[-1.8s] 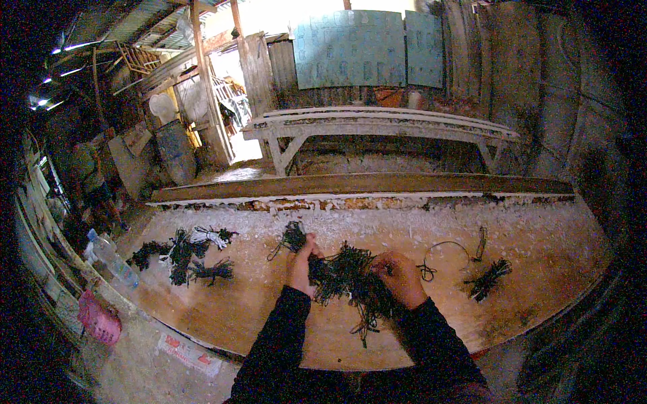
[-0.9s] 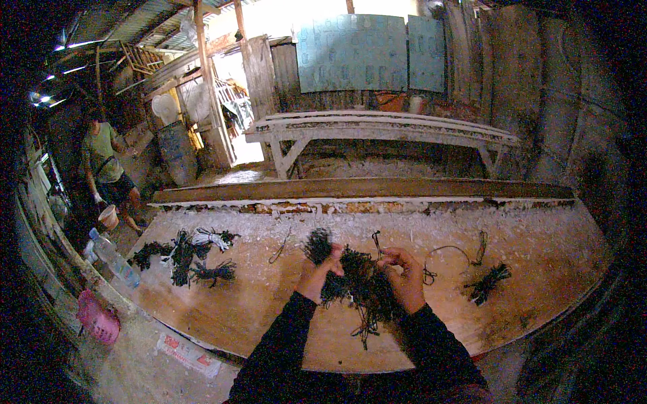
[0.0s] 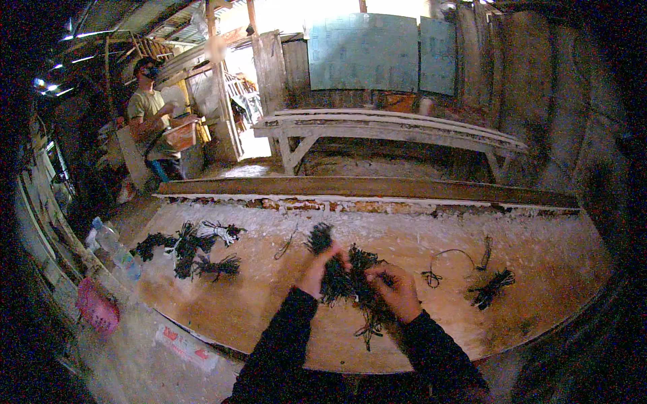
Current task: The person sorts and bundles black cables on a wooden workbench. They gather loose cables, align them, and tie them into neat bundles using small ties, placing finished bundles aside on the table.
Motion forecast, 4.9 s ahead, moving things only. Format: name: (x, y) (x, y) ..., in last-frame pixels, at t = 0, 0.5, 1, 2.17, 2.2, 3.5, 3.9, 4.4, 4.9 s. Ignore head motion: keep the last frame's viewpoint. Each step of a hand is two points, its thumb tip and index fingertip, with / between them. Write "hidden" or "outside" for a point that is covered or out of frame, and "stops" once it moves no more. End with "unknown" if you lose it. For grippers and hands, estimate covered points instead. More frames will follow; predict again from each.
bundle of black cords: (327, 255) (314, 255) (316, 252) (345, 266) (345, 266) (310, 254) (312, 254) (321, 258) (333, 260)
left hand: (335, 245)/(340, 253) (319, 265)/(312, 253) (323, 260)/(315, 250) (357, 266)/(359, 270) (358, 267)/(358, 272) (316, 240)/(319, 251) (316, 239)/(320, 250) (325, 243)/(331, 254) (345, 252)/(350, 259)
right hand: (371, 280)/(370, 276) (373, 277)/(373, 273) (374, 276)/(374, 273) (380, 274)/(379, 268) (378, 275)/(377, 269) (377, 278)/(374, 270) (371, 289)/(365, 273) (380, 284)/(376, 273) (390, 260)/(390, 257)

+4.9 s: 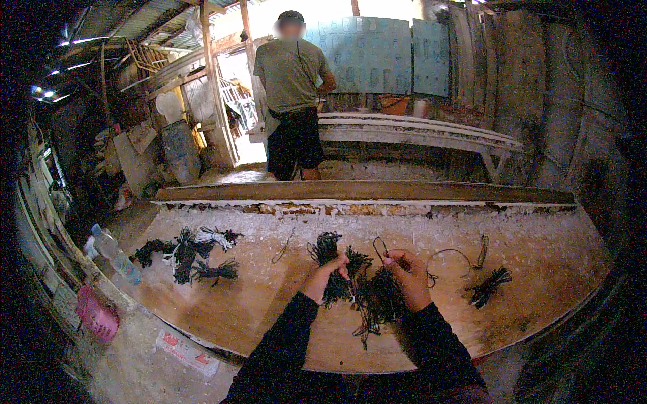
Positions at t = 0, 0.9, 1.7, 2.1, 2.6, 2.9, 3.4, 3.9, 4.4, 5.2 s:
bundle of black cords: (330, 263) (335, 263) (324, 261) (323, 261) (328, 262) (330, 263) (336, 265) (338, 266) (342, 265) (304, 256)
single looped black cord: hidden hidden (375, 266) (384, 247) (358, 271) (356, 274) (363, 274) (374, 252) (358, 272) hidden
left hand: (341, 254)/(347, 261) (349, 259)/(351, 264) (330, 249)/(338, 254) (328, 247)/(335, 251) (338, 255)/(341, 254) (341, 255)/(345, 255) (351, 261)/(353, 262) (354, 265)/(352, 264) (357, 269)/(362, 266) (306, 242)/(315, 247)
right hand: (386, 261)/(386, 258) (373, 273)/(373, 266) (376, 272)/(375, 269) (396, 257)/(398, 248) (367, 276)/(371, 277) (366, 277)/(373, 277) (364, 279)/(370, 279) (377, 268)/(384, 271) (366, 282)/(365, 282) (369, 286)/(367, 278)

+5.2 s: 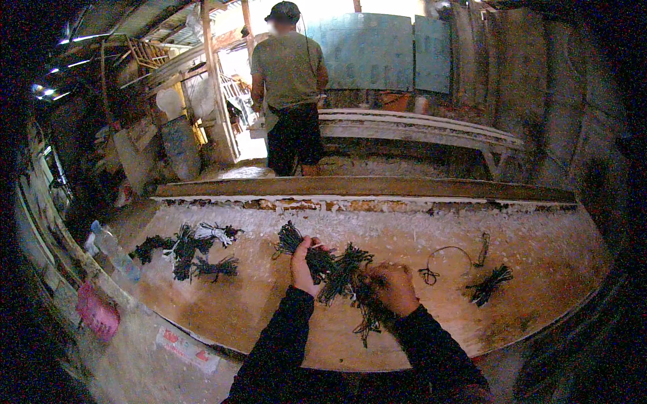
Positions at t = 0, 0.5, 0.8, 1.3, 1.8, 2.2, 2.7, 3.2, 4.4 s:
bundle of black cords: (304, 252) (309, 253) (320, 254) (329, 256) (350, 264) (352, 265) (351, 263) (332, 256) (340, 250)
left hand: (307, 238)/(316, 243) (312, 238)/(322, 246) (327, 243)/(332, 249) (342, 253)/(344, 251) (360, 273)/(361, 253) (360, 278)/(359, 262) (357, 271)/(353, 259) (344, 253)/(337, 248) (349, 250)/(344, 244)
right hand: (369, 283)/(367, 275) (365, 285)/(368, 276) (375, 277)/(376, 269) (381, 270)/(380, 263) (383, 270)/(378, 265) (382, 270)/(381, 269) (382, 270)/(381, 264) (391, 267)/(393, 262) (563, 358)/(577, 346)

